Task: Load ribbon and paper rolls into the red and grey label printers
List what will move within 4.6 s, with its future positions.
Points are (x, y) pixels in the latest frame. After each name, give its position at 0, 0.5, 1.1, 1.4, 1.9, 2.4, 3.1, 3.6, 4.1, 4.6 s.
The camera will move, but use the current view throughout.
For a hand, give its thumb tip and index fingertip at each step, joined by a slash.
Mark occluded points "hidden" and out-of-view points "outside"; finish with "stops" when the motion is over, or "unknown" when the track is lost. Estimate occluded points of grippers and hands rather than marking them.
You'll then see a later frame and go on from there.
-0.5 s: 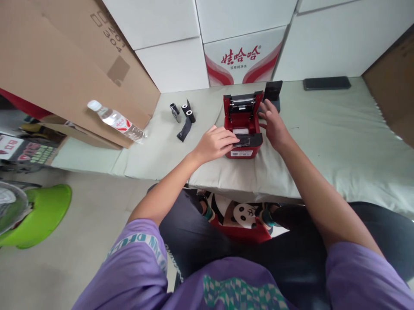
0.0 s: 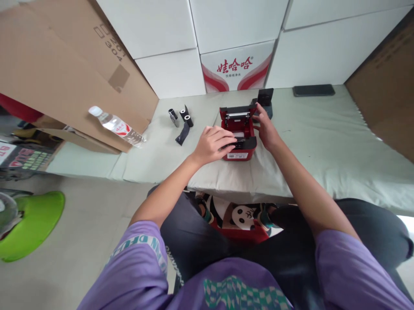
red label printer: (239, 136) (238, 136) (238, 136) (239, 136) (239, 137) (238, 136) (238, 136) (237, 136) (231, 117) (231, 116)
left hand: (233, 145)/(234, 142) (232, 140)/(233, 135) (234, 129)/(236, 126) (226, 131)/(224, 115) (228, 134)/(227, 121) (226, 133)/(226, 121) (224, 132)/(226, 124) (223, 136)/(230, 133) (220, 116)/(226, 111) (216, 116)/(220, 113)
right hand: (258, 115)/(250, 102) (255, 125)/(249, 123) (250, 130)/(251, 116) (250, 131)/(249, 117) (251, 132)/(249, 117) (250, 129)/(248, 116) (251, 132)/(249, 120) (243, 145)/(246, 129) (238, 120)/(240, 106) (243, 118)/(240, 109)

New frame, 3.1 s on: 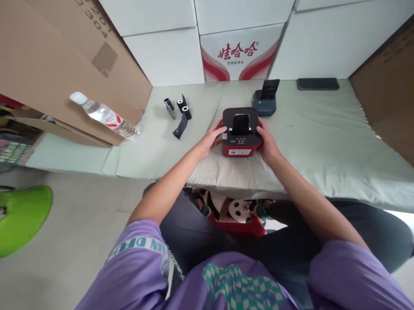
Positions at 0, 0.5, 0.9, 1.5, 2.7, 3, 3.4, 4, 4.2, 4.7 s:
red label printer: (241, 132) (239, 131) (233, 110) (233, 109) (232, 108) stops
white roll with a dark tail: hidden hidden hidden hidden (232, 96) (232, 96) (232, 96) (229, 98) (229, 99) (147, 102)
left hand: (226, 127)/(228, 118) (224, 131)/(231, 128) (222, 109)/(228, 104) (217, 109)/(221, 106) (218, 111)/(221, 105) (217, 109)/(219, 105) (218, 101)/(223, 100) unknown
right hand: (255, 128)/(252, 115) (246, 142)/(249, 124) (241, 114)/(243, 99) (246, 112)/(243, 103) stops

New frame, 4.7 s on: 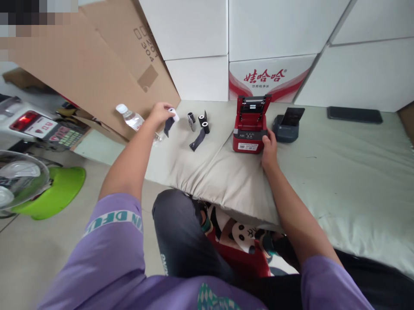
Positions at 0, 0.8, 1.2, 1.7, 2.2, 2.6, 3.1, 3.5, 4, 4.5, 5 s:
white roll with a dark tail: (173, 115) hidden hidden (182, 127) stops
black ribbon roll with a white core: (206, 128) (205, 127) (209, 122) (231, 111) (242, 112) (246, 119) (250, 125) (250, 126) (249, 130) (252, 130) (251, 124)
left hand: (175, 115)/(174, 109) (207, 127)/(204, 123) (209, 121)/(206, 120) (228, 108)/(224, 110) (239, 116)/(235, 110) (241, 124)/(239, 115) (243, 130)/(245, 123) (242, 130)/(245, 123) (239, 130)/(244, 128) (253, 131)/(251, 131) (253, 117)/(252, 115)

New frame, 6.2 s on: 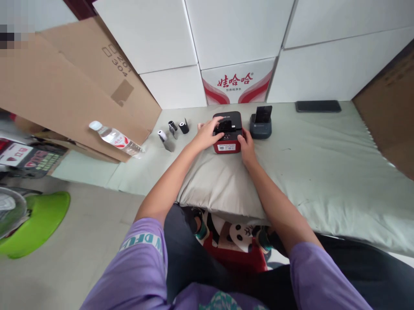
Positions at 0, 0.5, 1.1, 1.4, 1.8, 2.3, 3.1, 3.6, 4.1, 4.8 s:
red label printer: (228, 132) (228, 132) (227, 132) (227, 133) (227, 132) (226, 132) (227, 132) (226, 132) (226, 127) (228, 121)
left hand: (222, 135)/(224, 119) (221, 133)/(224, 121) (217, 137)/(210, 120) (219, 151)/(221, 145) (216, 151)/(215, 129) (211, 147)/(214, 136) (212, 149)/(214, 134) (218, 151)/(212, 130) (225, 144)/(219, 127) (226, 136)/(217, 124)
right hand: (238, 134)/(238, 127) (238, 134)/(238, 128) (238, 134)/(239, 128) (238, 134)/(239, 128) (238, 135)/(239, 129) (238, 134)/(238, 128) (238, 134)/(238, 129) (238, 134)/(239, 130) (235, 137)/(241, 136) (231, 144)/(239, 131)

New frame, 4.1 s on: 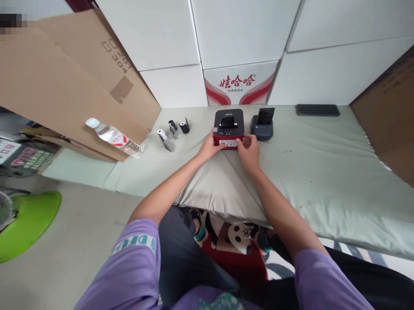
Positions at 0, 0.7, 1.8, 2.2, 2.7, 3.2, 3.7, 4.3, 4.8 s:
grey label printer: (263, 128) (263, 128) (261, 125) (262, 129) (262, 129) (261, 128) (252, 161) (244, 174) (244, 173)
left hand: (226, 145)/(220, 128) (227, 137)/(218, 125) (235, 165)/(234, 153) (229, 153)/(230, 142) (232, 155)/(232, 144) (235, 158)/(233, 145) (229, 180)/(230, 172) (230, 161)/(235, 160) (230, 163)/(231, 165)
right hand: (237, 138)/(243, 138) (232, 145)/(241, 132) (249, 136)/(272, 125) (252, 138)/(273, 128) (252, 139)/(274, 128) (252, 139)/(274, 129) (245, 169)/(267, 156) (238, 186)/(257, 164) (236, 186)/(256, 165)

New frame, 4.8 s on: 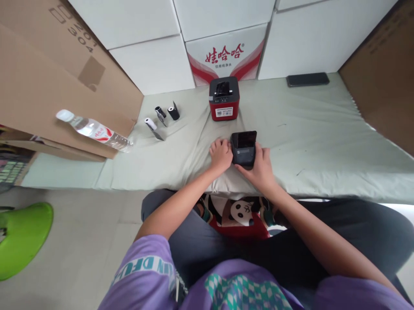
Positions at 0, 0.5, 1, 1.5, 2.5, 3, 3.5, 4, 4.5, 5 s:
slim black ribbon roll: hidden hidden hidden hidden hidden (245, 136) (246, 137) (245, 137) (237, 122) (173, 123)
left hand: (228, 144)/(229, 146) (229, 144)/(229, 143) (229, 144)/(230, 144) (228, 141)/(230, 141) (231, 146)/(234, 146) (227, 141)/(234, 126) (240, 139)/(241, 138) (240, 142)/(242, 136) (233, 127)/(237, 119) (172, 123)/(176, 119)

